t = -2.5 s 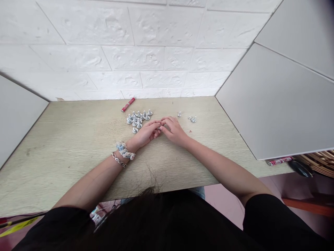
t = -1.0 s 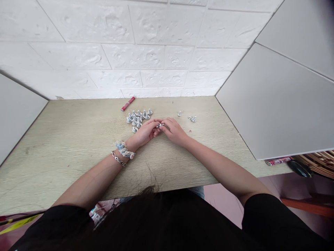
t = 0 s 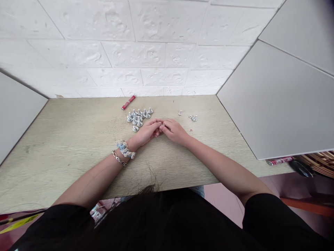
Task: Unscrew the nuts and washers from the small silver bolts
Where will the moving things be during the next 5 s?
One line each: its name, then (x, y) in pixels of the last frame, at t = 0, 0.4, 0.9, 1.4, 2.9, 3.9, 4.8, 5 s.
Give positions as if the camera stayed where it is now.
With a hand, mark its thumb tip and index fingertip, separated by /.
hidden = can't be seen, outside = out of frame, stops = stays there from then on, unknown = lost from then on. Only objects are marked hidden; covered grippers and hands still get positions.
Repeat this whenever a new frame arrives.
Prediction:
right hand: (160, 126)/(161, 132) (160, 126)/(162, 132) (160, 127)/(161, 132) (160, 127)/(161, 132) (160, 127)/(162, 132) (161, 125)/(161, 132) (162, 127)/(162, 129) (165, 131)/(163, 123)

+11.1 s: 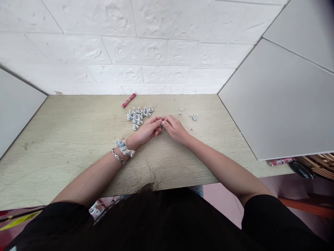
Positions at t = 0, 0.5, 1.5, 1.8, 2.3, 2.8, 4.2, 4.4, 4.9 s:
right hand: (162, 121)/(165, 126) (163, 126)/(162, 121) (164, 120)/(165, 122) (164, 117)/(165, 126) (166, 127)/(162, 121) (163, 122)/(164, 125) (164, 122)/(166, 126) (164, 120)/(164, 126) (166, 123)/(165, 118)

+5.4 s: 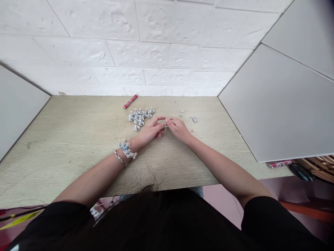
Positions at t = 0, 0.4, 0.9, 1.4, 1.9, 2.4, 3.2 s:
small silver bolt with nut and washer: (166, 126) (165, 125) (165, 124) (163, 123) (163, 123) (162, 126) (160, 122)
right hand: (165, 119)/(167, 129) (166, 120)/(166, 126) (164, 128)/(164, 122) (164, 124)/(162, 126) (166, 128)/(163, 122) (160, 129)/(157, 126) (167, 125)/(162, 127)

